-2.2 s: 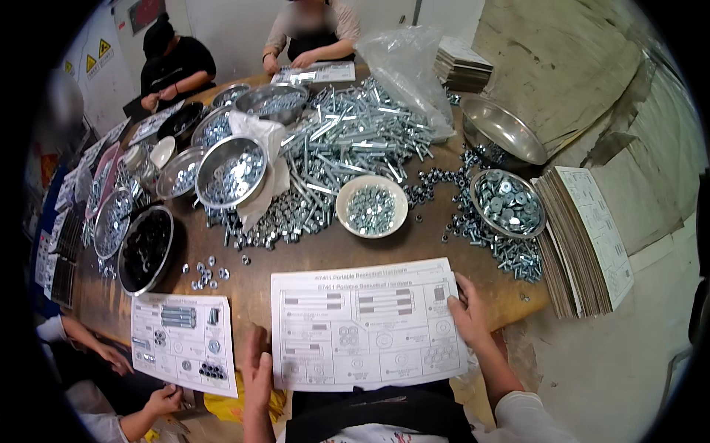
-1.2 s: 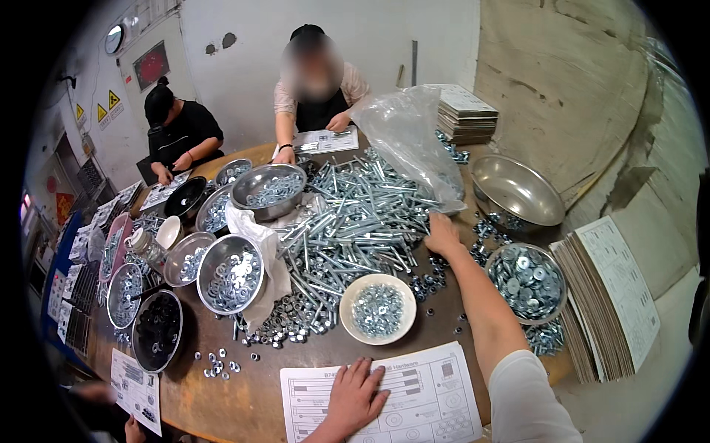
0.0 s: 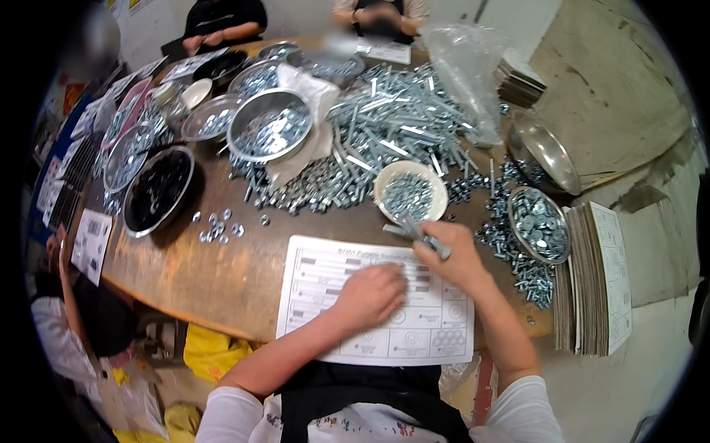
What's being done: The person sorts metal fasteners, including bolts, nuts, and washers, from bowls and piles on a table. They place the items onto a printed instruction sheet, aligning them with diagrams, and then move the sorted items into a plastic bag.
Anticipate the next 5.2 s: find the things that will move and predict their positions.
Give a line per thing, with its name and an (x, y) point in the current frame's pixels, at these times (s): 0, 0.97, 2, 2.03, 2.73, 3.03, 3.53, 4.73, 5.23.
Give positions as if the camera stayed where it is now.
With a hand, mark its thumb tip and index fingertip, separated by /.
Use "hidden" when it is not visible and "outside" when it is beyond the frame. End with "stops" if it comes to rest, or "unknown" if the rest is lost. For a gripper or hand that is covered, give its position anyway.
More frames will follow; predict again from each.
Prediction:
bunch of long bolts: (419, 236) (413, 285) (407, 271) (408, 271) (388, 283) (384, 290) (418, 270) stops
long silver bolt: hidden (486, 178) (479, 170) (481, 171) (389, 272) (385, 278) (414, 267) (402, 270) (404, 269)
long silver bolt: hidden hidden hidden hidden hidden (462, 164) (466, 161) (405, 265) (405, 265)
left hand: (400, 301)/(402, 286) (390, 281)/(396, 271) (388, 279)/(390, 269) (388, 280)/(390, 269) (373, 273)/(376, 259) (377, 304)/(379, 266) (393, 295)/(390, 268) (387, 295)/(388, 266) (388, 294)/(388, 262)
right hand: (421, 244)/(419, 231) (423, 284)/(426, 273) (491, 172)/(492, 174) (491, 170)/(493, 172) (397, 275)/(403, 269) (404, 278)/(399, 273) (471, 176)/(469, 170) (411, 310)/(431, 268) (423, 293)/(439, 250)

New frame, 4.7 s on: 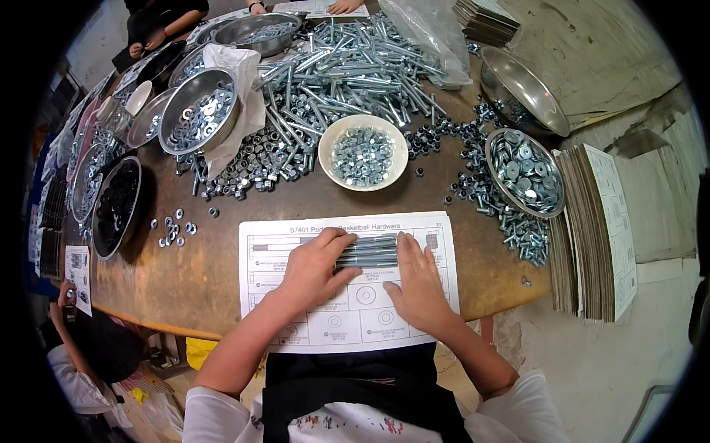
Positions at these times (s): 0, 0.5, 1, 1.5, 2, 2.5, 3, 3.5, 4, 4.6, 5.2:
bunch of long bolts: (367, 253) (368, 251) (368, 252) (386, 249) (383, 256) stops
handful of dark lock nuts: hidden hidden hidden hidden (455, 189) (442, 285) (432, 318) stops
handful of dark lock nuts: hidden hidden hidden hidden hidden hidden hidden (437, 173) (425, 279) (431, 291) (426, 301)
left hand: (356, 272)/(353, 238) (357, 271)/(352, 234) (354, 275)/(350, 240) (372, 254)/(368, 222) (442, 199)/(444, 188) (425, 293)/(429, 280) (422, 302)/(426, 281) (410, 192)/(415, 181) (412, 282)/(416, 271) (427, 302)/(429, 282) (404, 303)/(421, 294)
right hand: (388, 284)/(405, 235) (398, 264)/(410, 214) (381, 281)/(399, 236) (455, 231)/(464, 203) (460, 199)/(460, 196) (453, 291)/(454, 280) (455, 281)/(452, 259) (452, 189)/(452, 182) (431, 287)/(433, 275) (443, 280)/(442, 271) (439, 305)/(436, 296)

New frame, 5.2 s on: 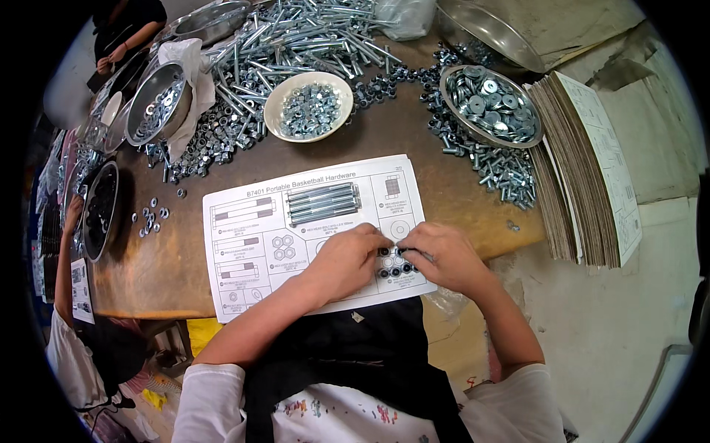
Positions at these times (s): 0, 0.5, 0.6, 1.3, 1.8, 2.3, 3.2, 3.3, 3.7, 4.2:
pair of short bolts: hidden hidden (513, 202) (513, 202) (392, 186) stops
large flat washer: hidden hidden hidden hidden hidden hidden (483, 99) (481, 99) (404, 227) (398, 230)
left hand: (371, 257)/(389, 246) (377, 253)/(390, 242) (397, 235)/(409, 223) (472, 183)/(467, 175) (380, 204)/(385, 193) (388, 206)/(384, 202) unknown
right hand: (411, 256)/(406, 247) (457, 232)/(454, 223) (499, 212)/(501, 204) (506, 204)/(512, 202) (403, 183)/(395, 174) (400, 182)/(395, 176) (479, 110)/(479, 104) (483, 111)/(485, 106) (415, 223)/(413, 216) (407, 208)/(408, 202)

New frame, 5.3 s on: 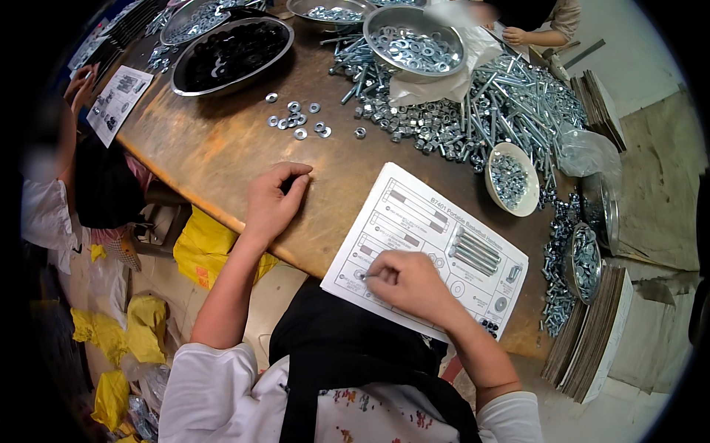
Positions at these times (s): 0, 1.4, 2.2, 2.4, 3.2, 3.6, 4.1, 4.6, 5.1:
pair of medium bolts: hidden (346, 95) (390, 252) stops
handful of large hex nuts: hidden hidden hidden hidden hidden hidden (413, 150) (410, 152) (441, 223)
left hand: (303, 180)/(304, 171) (339, 95)/(327, 93) (353, 247)/(356, 238) (356, 254)/(361, 243) (363, 262)/(369, 249) (383, 142)/(391, 128) (380, 162)/(385, 162) (362, 155)/(370, 136) (377, 157)/(382, 148)
right hand: (379, 279)/(380, 275) (400, 293)/(404, 277) (408, 270)/(413, 250) (393, 273)/(401, 261) (387, 276)/(394, 263) (428, 169)/(429, 157) (414, 160)/(415, 156) (413, 160)/(411, 146) (437, 231)/(442, 220)

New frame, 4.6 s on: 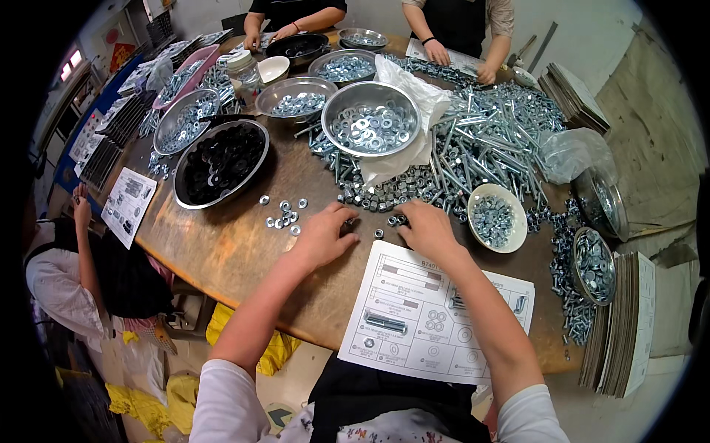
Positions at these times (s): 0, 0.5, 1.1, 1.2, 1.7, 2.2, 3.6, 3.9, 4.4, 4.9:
handful of large hex nuts: (397, 220) (434, 282) (436, 319) stops
handful of silver washers: hidden hidden hidden hidden hidden (381, 130) (488, 320) (479, 331) (448, 328) (375, 287)
left hand: (354, 235)/(357, 216) (369, 233)/(372, 223) (420, 344)/(431, 329) (421, 340)/(433, 321) (419, 292)/(422, 268) (384, 145)/(377, 134) (479, 307)/(487, 314) (484, 312)/(487, 324) (456, 302)/(465, 313) (367, 260)/(395, 276)
right hand: (401, 227)/(397, 214) (432, 290)/(435, 278) (442, 339)/(445, 317) (439, 339)/(442, 316) (454, 340)/(460, 314) (465, 342)/(468, 330) (491, 324)/(499, 317) (485, 325)/(491, 320) (461, 324)/(461, 293) (373, 193)/(384, 180)

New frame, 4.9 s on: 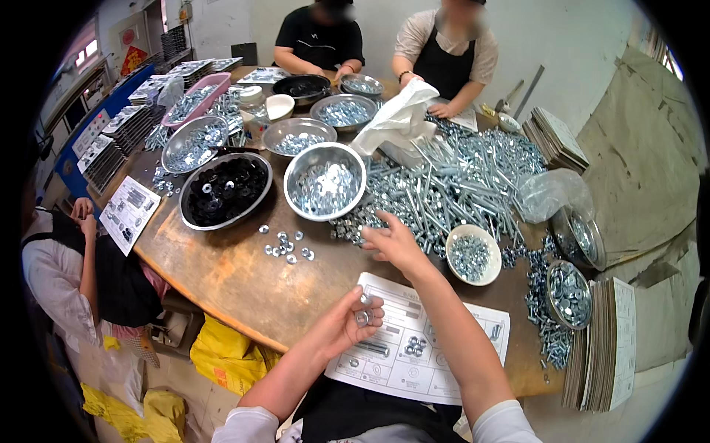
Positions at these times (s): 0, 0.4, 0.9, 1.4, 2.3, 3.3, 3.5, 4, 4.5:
handful of silver washers: (363, 312) (328, 310) (330, 315) (416, 346) (442, 358) (469, 368) (455, 382) (448, 377) hidden
steel bowl of silver washers: (325, 182) (307, 200) (295, 205) stops
left hand: (356, 288)/(380, 304) (315, 286)/(341, 300) (319, 287)/(348, 304) (418, 318)/(425, 345) (434, 326)/(451, 340) (439, 374)/(445, 385) (419, 395)/(427, 397) (290, 193)/(290, 190) (285, 261)/(277, 252)
right hand: (365, 230)/(375, 220) (326, 221)/(323, 223) (339, 250)/(338, 247) (422, 347)/(427, 305) (438, 367)/(445, 342) (461, 378)/(476, 351) (451, 387)/(454, 371) (421, 340)/(421, 329) (310, 259)/(315, 253)

